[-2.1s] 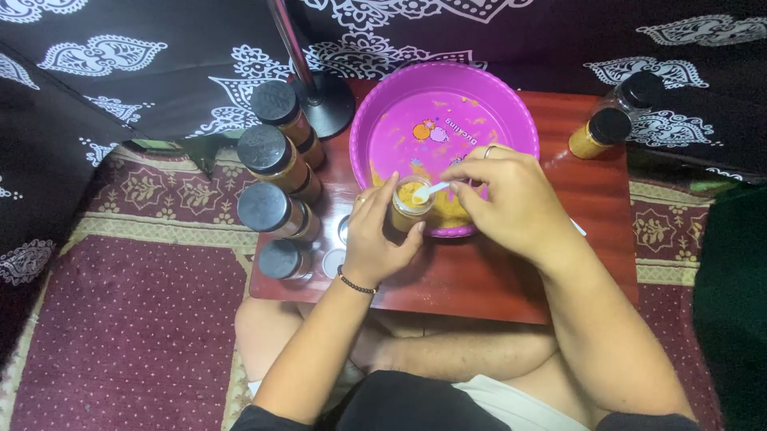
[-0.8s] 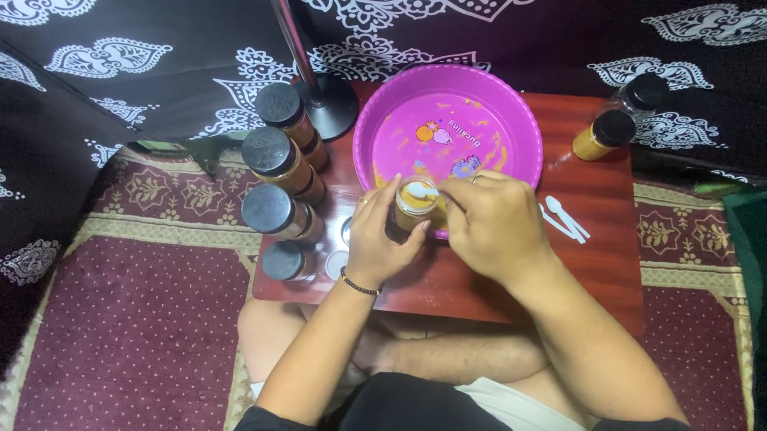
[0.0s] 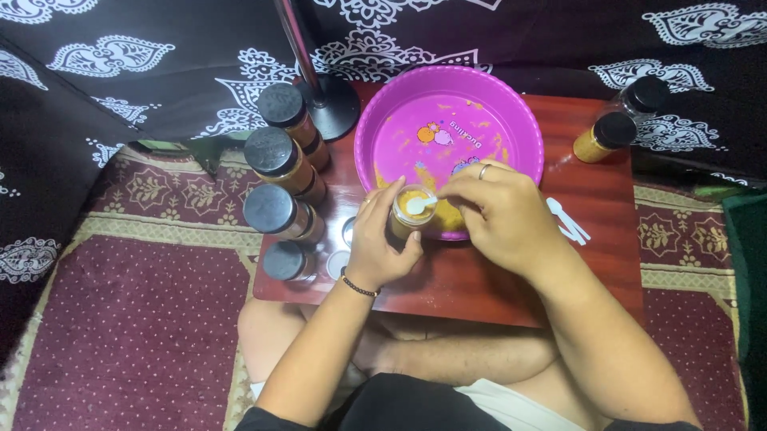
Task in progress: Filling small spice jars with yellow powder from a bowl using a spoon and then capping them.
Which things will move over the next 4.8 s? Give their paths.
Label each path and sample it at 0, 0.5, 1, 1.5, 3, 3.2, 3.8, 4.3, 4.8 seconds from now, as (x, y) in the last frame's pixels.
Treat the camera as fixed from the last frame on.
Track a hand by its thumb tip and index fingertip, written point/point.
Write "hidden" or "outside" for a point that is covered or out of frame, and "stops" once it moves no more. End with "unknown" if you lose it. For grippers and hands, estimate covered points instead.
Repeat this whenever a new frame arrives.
white plastic spoon: (428, 202) (426, 201) (430, 198) (438, 199) (440, 216) (440, 215) (438, 206) (433, 207) (428, 198)
right hand: (459, 195)/(445, 202) (438, 202)/(438, 203) (443, 197)/(443, 201) (453, 197)/(452, 201) (447, 232)/(432, 222) (443, 229)/(429, 223) (438, 202)/(432, 205) (432, 203)/(424, 203) (435, 194)/(423, 192)

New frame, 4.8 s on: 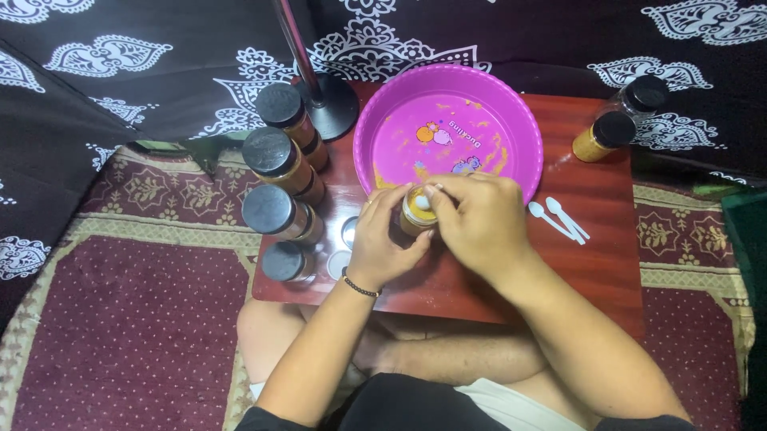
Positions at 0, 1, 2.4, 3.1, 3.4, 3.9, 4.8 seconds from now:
white plastic spoon: (428, 198) (421, 195) (422, 199) (498, 187) (478, 205) (467, 213) (488, 194)
left hand: (432, 228)/(412, 184) (428, 225)/(406, 186) (429, 222)/(406, 184) (425, 218)/(396, 179) stops
right hand: (435, 193)/(422, 192) (430, 188)/(420, 183) (429, 193)/(420, 188) (496, 195)/(488, 184) (478, 212)/(464, 204) (467, 220)/(456, 218) (493, 198)/(482, 199)

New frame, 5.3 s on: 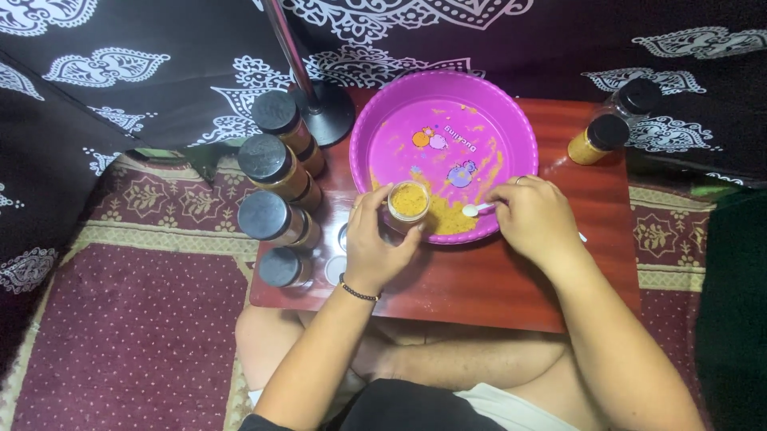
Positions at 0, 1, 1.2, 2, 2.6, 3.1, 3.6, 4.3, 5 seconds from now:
white plastic spoon: (482, 208) (475, 186) (459, 180) (425, 187) (420, 204) (424, 207) (474, 192) (461, 211) (473, 195)
left hand: (420, 225)/(392, 185) (421, 225)/(393, 185) (422, 225)/(394, 184) (422, 229)/(395, 183) (423, 240)/(403, 189) (424, 239)/(404, 190) (421, 230)/(396, 186) stops
right hand: (501, 205)/(493, 205) (512, 188)/(498, 178) (497, 185)/(481, 175) (464, 177)/(442, 194) (453, 187)/(434, 201) (460, 190)/(441, 203) (499, 201)/(488, 196) (475, 216)/(467, 211) (503, 201)/(493, 192)

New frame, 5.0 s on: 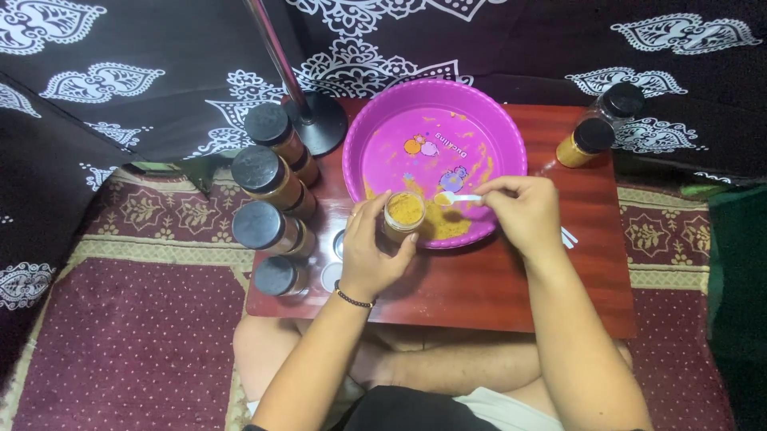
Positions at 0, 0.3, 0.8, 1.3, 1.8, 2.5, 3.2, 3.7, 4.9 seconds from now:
white plastic spoon: (460, 198) (466, 184) (433, 204) (429, 203) (428, 203) (418, 211) (414, 201) (414, 202) (468, 212)
right hand: (490, 202)/(480, 193) (494, 187)/(482, 175) (466, 209)/(451, 201) (461, 209)/(445, 202) (461, 209)/(447, 204) (455, 212)/(439, 213) (451, 209)/(427, 209) (449, 215)/(424, 211) (493, 216)/(482, 216)

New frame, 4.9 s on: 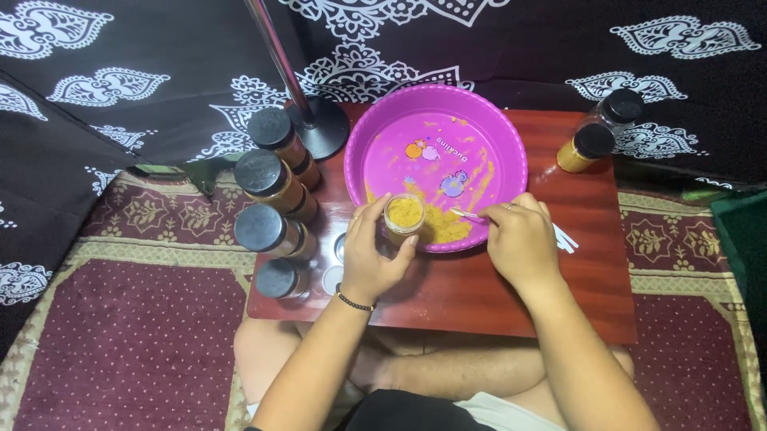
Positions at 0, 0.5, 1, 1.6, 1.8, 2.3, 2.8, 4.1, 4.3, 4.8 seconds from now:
white plastic spoon: (469, 215) (455, 221) (467, 218) (467, 215) (459, 218) (457, 221) (456, 220) (423, 203) (425, 204) (429, 219)
right hand: (494, 220)/(482, 220) (474, 225)/(462, 221) (488, 214)/(479, 213) (481, 205)/(483, 210) (470, 208)/(475, 217) (467, 213)/(471, 221) (466, 215)/(468, 219) (444, 195)/(440, 196) (443, 202)/(443, 200) (439, 219)/(447, 214)

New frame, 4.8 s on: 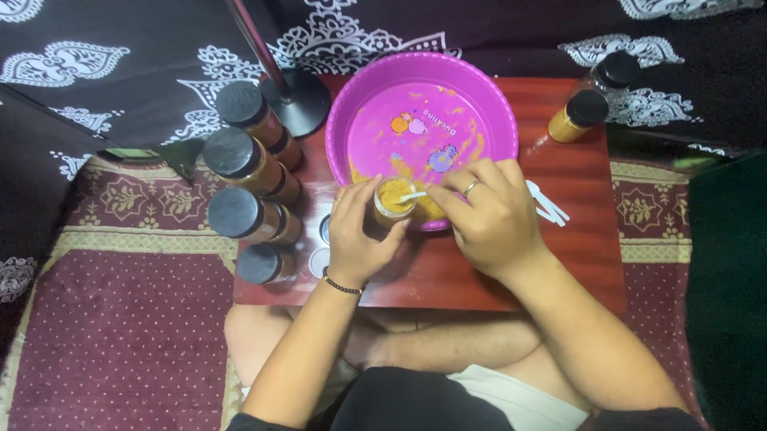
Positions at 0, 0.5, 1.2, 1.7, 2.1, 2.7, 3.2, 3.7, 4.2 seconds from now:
white plastic spoon: (415, 195) (412, 209) (406, 199) (399, 203) (399, 206) (394, 211) (400, 210) (404, 210) (407, 211)
right hand: (424, 194)/(433, 189) (423, 214)/(419, 212) (410, 212)/(409, 210) (402, 213)/(403, 213) (404, 216)/(403, 214) (400, 224)/(399, 219) (408, 223)/(404, 219) stops

